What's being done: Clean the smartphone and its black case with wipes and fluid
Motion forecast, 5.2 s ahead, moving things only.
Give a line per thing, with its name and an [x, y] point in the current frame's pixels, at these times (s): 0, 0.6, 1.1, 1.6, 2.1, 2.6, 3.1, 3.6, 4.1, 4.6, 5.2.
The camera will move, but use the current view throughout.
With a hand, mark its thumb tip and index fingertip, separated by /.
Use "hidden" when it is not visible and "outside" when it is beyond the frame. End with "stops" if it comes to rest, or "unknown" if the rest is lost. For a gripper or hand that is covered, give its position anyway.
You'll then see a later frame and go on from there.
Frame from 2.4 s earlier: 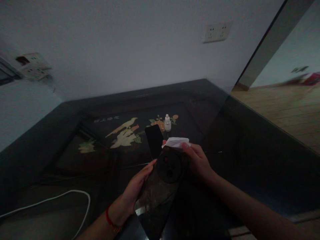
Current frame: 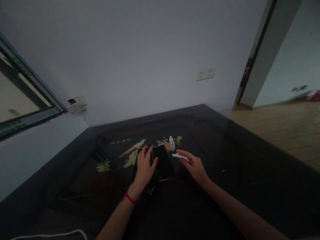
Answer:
dark blue smartphone: [163, 162] [160, 162] [157, 165] [165, 181] [169, 186] [169, 182] [169, 183] [168, 180] [166, 180] [165, 179] [161, 175]
white wipe: [181, 157] [170, 154] [179, 155] [185, 148] [169, 168] [164, 182] [170, 165] [172, 161] [173, 159] [173, 159] [163, 193]
left hand: [158, 159]/[153, 147] [157, 157]/[156, 153] [149, 159]/[158, 156] [155, 171]/[160, 164] [159, 176]/[169, 173] [157, 173]/[169, 170] [155, 173]/[165, 167] [153, 170]/[163, 165] [152, 169]/[161, 163] [152, 168]/[162, 163] [150, 166]/[159, 161]
right hand: [181, 158]/[178, 153] [170, 150]/[168, 152] [180, 153]/[178, 159] [185, 148]/[181, 148] [171, 176]/[163, 167] [168, 187]/[161, 174] [172, 178]/[164, 166] [172, 177]/[165, 165] [172, 174]/[164, 164] [172, 175]/[165, 164] [170, 204]/[159, 190]

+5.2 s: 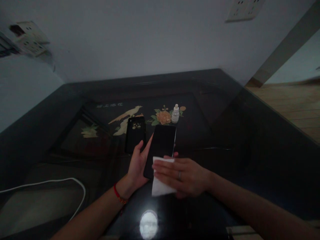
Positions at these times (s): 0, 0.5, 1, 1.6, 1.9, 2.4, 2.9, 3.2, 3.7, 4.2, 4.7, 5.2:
dark blue smartphone: [161, 152] [163, 151] [156, 149] [161, 154] [161, 152] [163, 158] [166, 157] [168, 154] [167, 161] [170, 161] stops
white wipe: [163, 176] [157, 180] [169, 178] [170, 163] [164, 173] [175, 142] [180, 135] [161, 168] [171, 146] [177, 135] [180, 134] [178, 140]
left hand: [146, 140]/[157, 134] [146, 140]/[159, 134] [142, 140]/[153, 133] [147, 143]/[157, 135] [147, 143]/[156, 135] [150, 145]/[160, 136] [151, 145]/[163, 136] [151, 144]/[162, 137] [153, 145]/[165, 138] [155, 146]/[169, 140] [157, 149]/[172, 143] [156, 149]/[172, 141]
right hand: [172, 191]/[157, 170] [162, 204]/[148, 181] [176, 195]/[161, 174] [177, 171]/[164, 156] [171, 191]/[158, 173] [177, 155]/[167, 143] [178, 151]/[168, 138] [168, 182]/[156, 164] [173, 162]/[162, 148] [177, 152]/[168, 140] [180, 148]/[170, 136] [181, 150]/[170, 138]

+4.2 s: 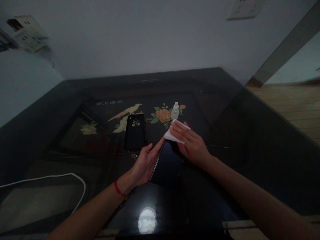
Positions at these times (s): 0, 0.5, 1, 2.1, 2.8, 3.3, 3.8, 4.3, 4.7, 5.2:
dark blue smartphone: [169, 158] [169, 160] [170, 159] [166, 163] [164, 155] [161, 151] [168, 160] [160, 150] stops
white wipe: [177, 132] [179, 131] [177, 137] [174, 141] [168, 149] [179, 133] [174, 136] [174, 156] [169, 170] [165, 185]
left hand: [154, 143]/[169, 137] [156, 146]/[172, 140] [156, 146]/[171, 138] [153, 145]/[167, 139] [151, 143]/[161, 134] [150, 143]/[158, 133] [156, 147]/[165, 136] [146, 141]/[152, 131] stops
right hand: [176, 149]/[167, 137] [179, 144]/[169, 133] [180, 147]/[169, 134] [173, 163]/[162, 146] [173, 166]/[162, 151] [180, 151]/[168, 138] [177, 149]/[167, 133] [180, 181]/[165, 160] [178, 193]/[161, 169] [170, 214]/[155, 186]

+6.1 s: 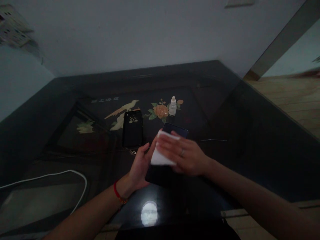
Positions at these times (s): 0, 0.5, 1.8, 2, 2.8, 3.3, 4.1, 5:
dark blue smartphone: [166, 156] [167, 159] [157, 158] [160, 156] [167, 162] [166, 160] [166, 165] [162, 160]
white wipe: [165, 149] [178, 134] [183, 128] [190, 118] [170, 139] [161, 156] [172, 141] [170, 145]
left hand: [151, 142]/[162, 134] [154, 142]/[165, 134] [152, 145]/[169, 145] [153, 140]/[168, 137] [156, 146]/[166, 138] [150, 142]/[160, 134] [154, 145]/[164, 136] [148, 142]/[158, 131]
right hand: [169, 168]/[157, 151] [183, 142]/[170, 132] [180, 133]/[174, 126] [187, 122]/[183, 117] [171, 151]/[163, 139] [164, 164]/[155, 154] [178, 152]/[165, 139] [175, 161]/[162, 142]

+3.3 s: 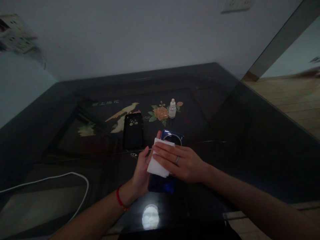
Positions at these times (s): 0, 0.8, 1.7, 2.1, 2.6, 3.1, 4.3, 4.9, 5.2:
dark blue smartphone: [166, 162] [166, 167] [162, 162] [164, 165] [161, 159] [158, 154] [161, 154] [156, 150] [153, 150]
white wipe: [161, 158] [171, 143] [169, 147] [168, 146] [166, 154] [174, 139] [160, 160] [159, 182] [166, 156]
left hand: [149, 145]/[159, 136] [154, 147]/[164, 138] [148, 144]/[157, 134] [151, 145]/[163, 137] [147, 142]/[157, 134] [143, 140]/[153, 130] [144, 139]/[157, 132] [141, 135]/[156, 129] [142, 136]/[154, 130]
right hand: [164, 166]/[155, 156] [177, 154]/[165, 141] [174, 163]/[162, 144] [172, 159]/[161, 143] [172, 165]/[161, 149] [174, 160]/[164, 143] [163, 181]/[152, 166] [166, 191]/[153, 178] [172, 178]/[158, 159]

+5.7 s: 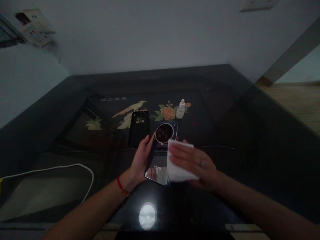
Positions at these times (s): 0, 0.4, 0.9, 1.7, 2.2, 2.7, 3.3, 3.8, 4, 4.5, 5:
dark blue smartphone: [162, 153] [165, 162] [162, 150] [168, 153] [168, 153] [170, 155] [164, 151] [164, 151] [165, 152] [174, 167] [163, 151]
white wipe: [181, 161] [189, 137] [169, 200] [167, 160] [161, 168] [169, 155] [173, 164] [178, 155] [187, 133] [169, 150] [185, 148]
left hand: [151, 136]/[165, 131] [154, 139]/[167, 133] [150, 135]/[166, 130] [152, 138]/[162, 131] [148, 136]/[165, 132] [151, 139]/[168, 136] [146, 135]/[164, 131] [145, 135]/[160, 130] [146, 136]/[163, 130] [156, 143]/[177, 143] [145, 137]/[160, 131]
right hand: [187, 176]/[169, 158] [192, 150]/[181, 135] [177, 205]/[160, 197] [173, 176]/[161, 159] [167, 185]/[154, 168] [174, 176]/[161, 155] [176, 189]/[162, 166] [182, 173]/[170, 154] [189, 143]/[178, 132] [174, 163]/[162, 151] [188, 164]/[174, 150]

